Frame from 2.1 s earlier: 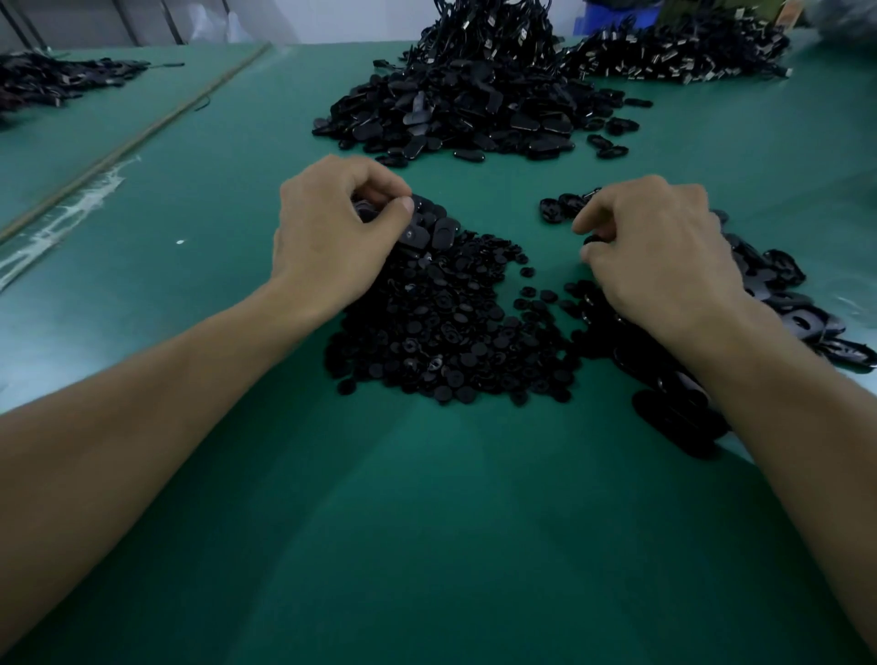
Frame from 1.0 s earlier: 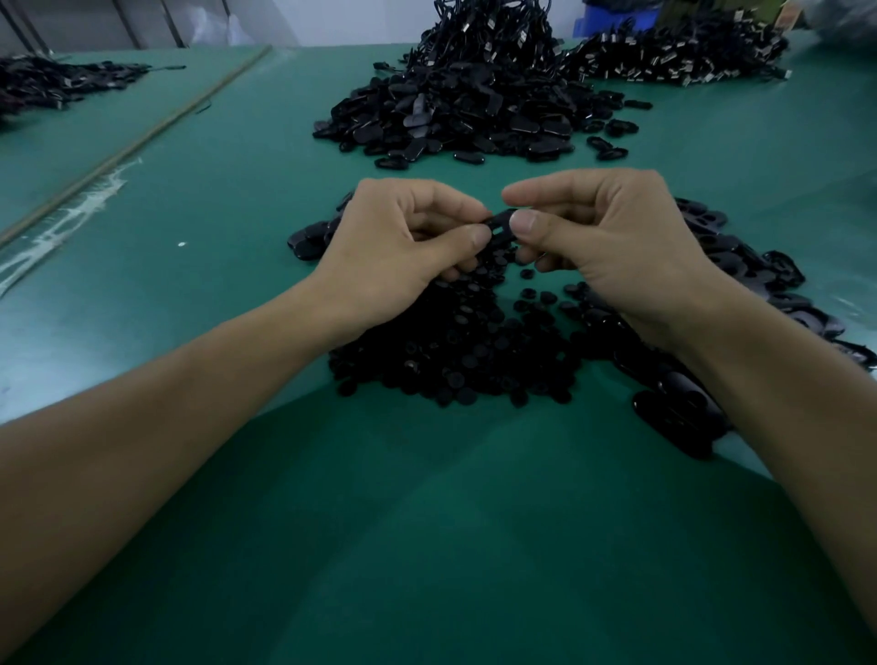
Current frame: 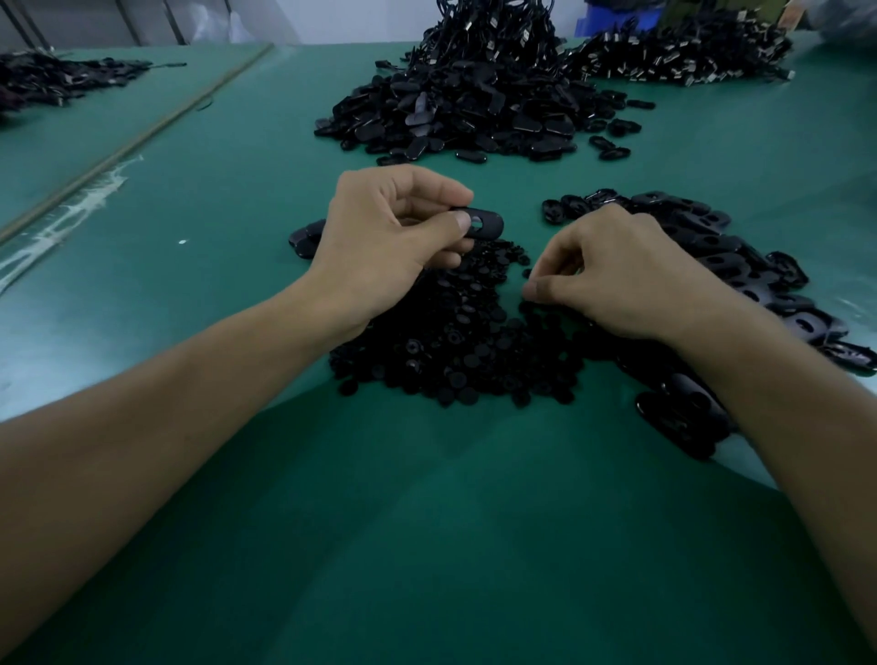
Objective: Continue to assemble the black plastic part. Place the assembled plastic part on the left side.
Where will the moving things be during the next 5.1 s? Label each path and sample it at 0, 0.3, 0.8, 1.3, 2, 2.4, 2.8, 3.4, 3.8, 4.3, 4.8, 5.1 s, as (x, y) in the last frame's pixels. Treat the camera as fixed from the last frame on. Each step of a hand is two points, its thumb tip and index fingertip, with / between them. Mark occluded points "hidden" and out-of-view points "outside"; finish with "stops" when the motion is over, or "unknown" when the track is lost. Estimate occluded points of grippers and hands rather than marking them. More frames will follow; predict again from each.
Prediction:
black oval slotted plastic shell: (476, 224) (474, 227) (482, 230) (493, 229) (489, 231) (470, 235) (478, 227) (485, 232) (483, 236) (404, 192) (364, 211) hidden
small round black button: (529, 292) (527, 257) (512, 236) hidden hidden hidden hidden hidden hidden hidden hidden hidden
left hand: (462, 222)/(467, 207) (464, 224)/(465, 211) (469, 232)/(471, 213) (483, 239)/(487, 214) (488, 243)/(502, 213) (475, 244)/(480, 218) (482, 246)/(483, 213) (488, 251)/(481, 223) (485, 252)/(476, 228) (416, 190)/(422, 176) (392, 208)/(400, 196) (398, 216)/(405, 209)
right hand: (519, 284)/(535, 294) (524, 248)/(529, 254) (502, 248)/(514, 229) (508, 220)/(503, 217) (502, 233)/(538, 221) (504, 249)/(499, 241) (495, 235)/(493, 223) (497, 237)/(505, 235) (495, 245)/(501, 242) (539, 244)/(553, 200) (590, 243)/(590, 237) (597, 231)/(588, 235)

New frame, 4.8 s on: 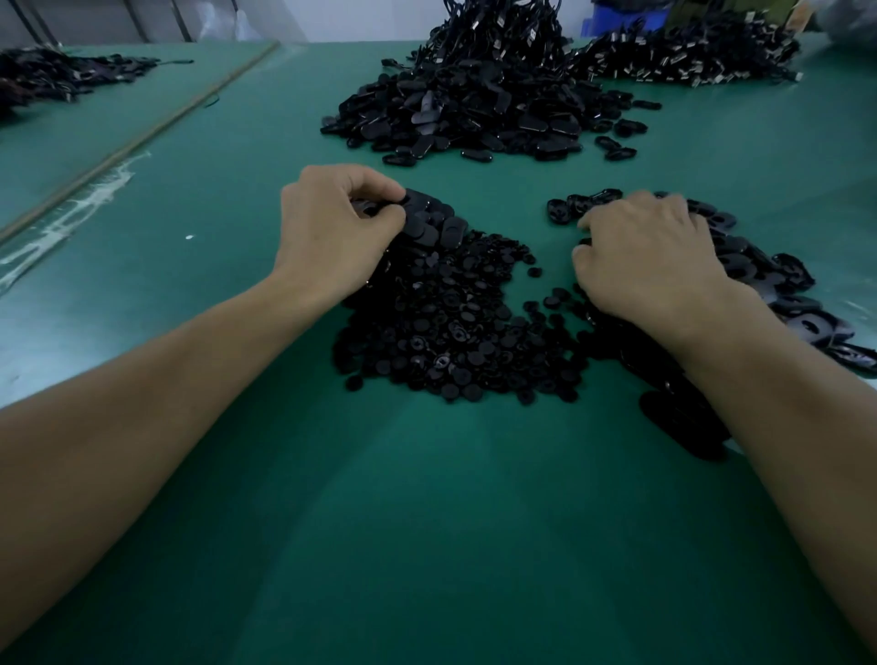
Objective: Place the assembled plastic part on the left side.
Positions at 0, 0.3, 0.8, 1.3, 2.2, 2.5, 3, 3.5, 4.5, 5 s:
black oval slotted plastic shell: hidden hidden (506, 210) (500, 216) (462, 214) (465, 215) (469, 222) (471, 223) (505, 225) (495, 233)
left hand: (398, 205)/(406, 193) (404, 213)/(410, 207) (487, 222)/(492, 216) (485, 218)/(484, 199) (477, 208)/(467, 196) (475, 203)/(460, 195) (470, 209)/(462, 199) (464, 218)/(453, 206) (497, 238)/(490, 222) (494, 254)/(494, 228)
right hand: (595, 242)/(595, 237) (602, 230)/(594, 235) (497, 217)/(502, 208) (510, 207)/(518, 209) (507, 265)/(505, 270) (508, 301)/(530, 305) (507, 259)/(498, 254) (506, 254)/(503, 258) (512, 225)/(532, 213) (504, 234)/(542, 229)

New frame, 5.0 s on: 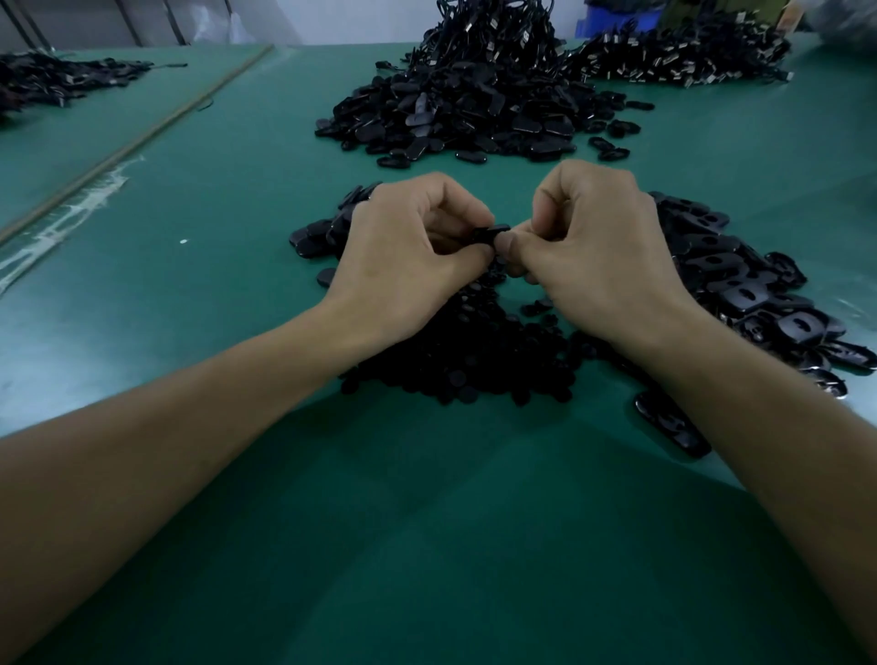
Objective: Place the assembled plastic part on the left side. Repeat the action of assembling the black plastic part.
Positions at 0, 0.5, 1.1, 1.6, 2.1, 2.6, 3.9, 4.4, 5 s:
black oval slotted plastic shell: (489, 234) (487, 234) (483, 231) (485, 232) (482, 234) (464, 235) (479, 241) (389, 199) hidden
left hand: (489, 255)/(487, 229) (487, 249)/(491, 227) (480, 239)/(488, 217) (479, 250)/(484, 217) (483, 248)/(490, 222) (467, 245)/(474, 222) (482, 252)/(478, 238) (399, 190)/(398, 176) (394, 188)/(399, 189)
right hand: (498, 235)/(535, 230) (506, 236)/(537, 241) (508, 233)/(532, 230) (511, 229)/(541, 219) (505, 234)/(537, 227) (491, 243)/(495, 238) (498, 235)/(488, 236) (631, 252)/(621, 239) (643, 246)/(606, 219)

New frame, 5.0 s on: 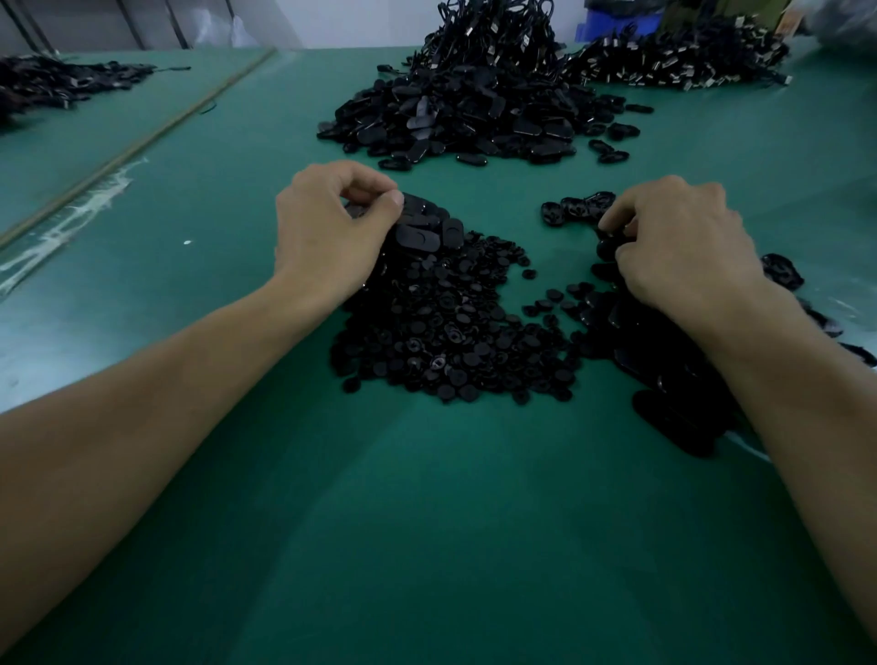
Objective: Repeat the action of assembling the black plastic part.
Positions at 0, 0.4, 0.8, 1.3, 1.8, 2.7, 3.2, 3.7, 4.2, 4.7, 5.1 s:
black oval slotted plastic shell: (612, 244) (530, 242) (500, 235) (480, 225) (472, 222) (472, 223) (487, 227) (485, 227) (470, 230) (463, 238) (477, 229)
left hand: (396, 190)/(401, 190) (478, 214)/(475, 200) (481, 230)/(484, 215) (469, 227)/(472, 208) (460, 218)/(461, 208) (460, 226)/(461, 210) (478, 235)/(477, 216) (482, 243)/(488, 217) (467, 240)/(488, 203) (468, 241)/(483, 219) (488, 241)/(486, 215)
right hand: (642, 248)/(605, 220) (539, 238)/(525, 215) (510, 224)/(511, 220) (523, 225)/(513, 227) (495, 275)/(489, 279) (509, 238)/(517, 211) (506, 226)/(506, 209) (498, 230)/(496, 225) (499, 228)/(475, 210) (486, 252)/(483, 232) (494, 232)/(492, 220)

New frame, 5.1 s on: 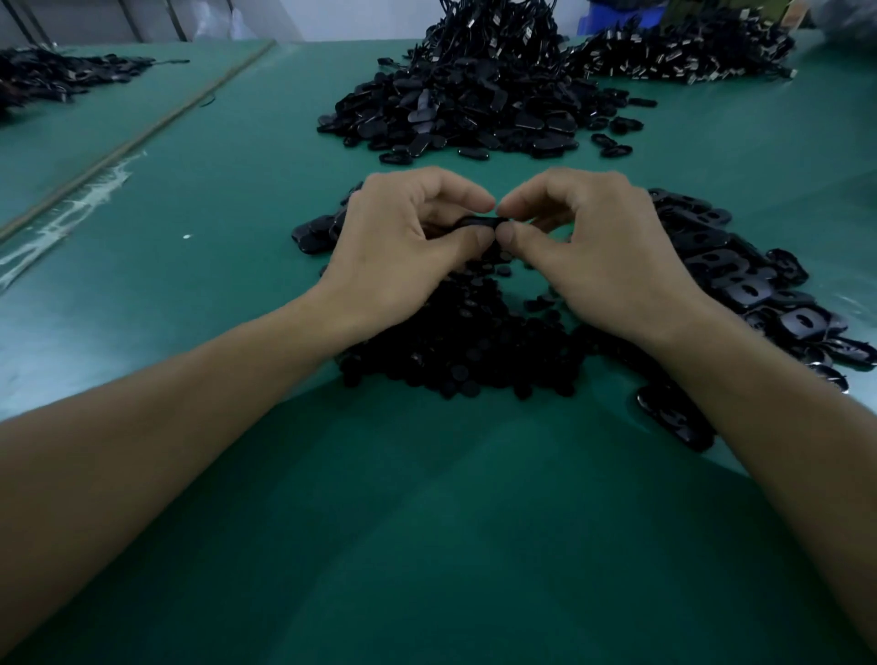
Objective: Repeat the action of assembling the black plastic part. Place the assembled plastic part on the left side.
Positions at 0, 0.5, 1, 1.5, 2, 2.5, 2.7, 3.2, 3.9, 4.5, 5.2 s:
black oval slotted plastic shell: (480, 224) (484, 224) (483, 224) (488, 220) (492, 218) (471, 224) (471, 228) (486, 235) (483, 239) (393, 191) hidden
left hand: (490, 235)/(488, 209) (484, 236)/(479, 216) (482, 238)/(489, 215) (487, 236)/(489, 206) (487, 240)/(491, 206) (477, 233)/(480, 211) (477, 240)/(479, 215) (484, 248)/(483, 215) (488, 252)/(484, 223) (405, 185)/(404, 168) (416, 184)/(424, 184)
right hand: (496, 226)/(495, 214) (494, 223)/(503, 204) (499, 224)/(488, 217) (508, 212)/(496, 206) (501, 216)/(514, 211) (496, 231)/(490, 235) (496, 230)/(493, 225) (504, 238)/(499, 231) (499, 240)/(501, 237) (593, 238)/(592, 253) (540, 238)/(532, 197)

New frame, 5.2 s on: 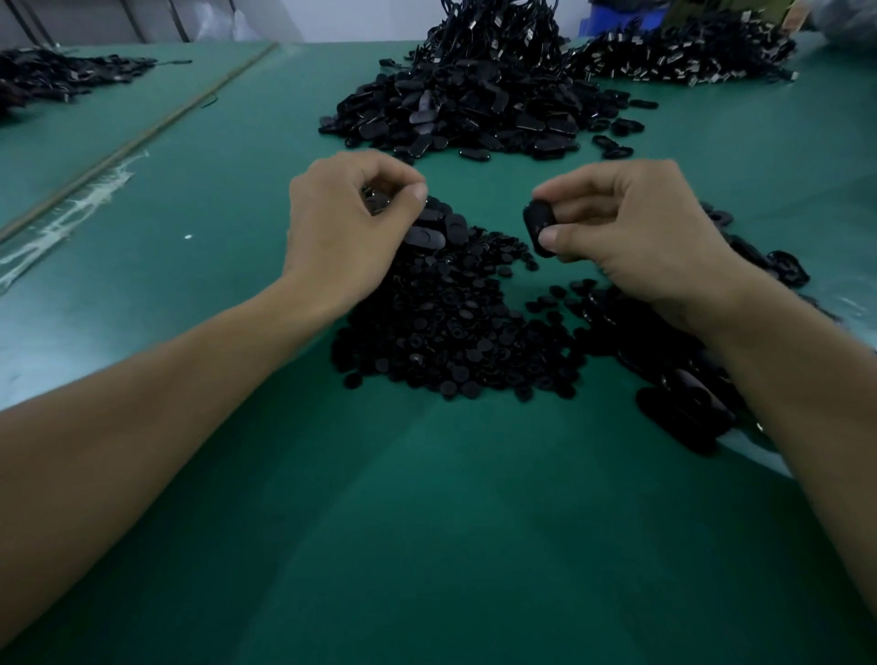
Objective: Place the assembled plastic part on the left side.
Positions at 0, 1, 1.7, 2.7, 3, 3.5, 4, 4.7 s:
black oval slotted plastic shell: (540, 226) (496, 217) (471, 206) (476, 215) (480, 220) (477, 219) (491, 213) (490, 213)
left hand: (417, 185)/(426, 185) (482, 231)/(478, 197) (468, 203)/(469, 156) (466, 223)/(470, 204) (468, 227)/(476, 206) (468, 228)/(475, 205) (486, 232)/(493, 204) (488, 237)/(495, 204)
right hand: (541, 239)/(534, 198) (517, 224)/(508, 211) (482, 284)/(481, 278) (510, 247)/(503, 232) (513, 238)/(505, 213) (501, 233)/(508, 227) (503, 217)/(508, 212) (500, 220)/(508, 212)

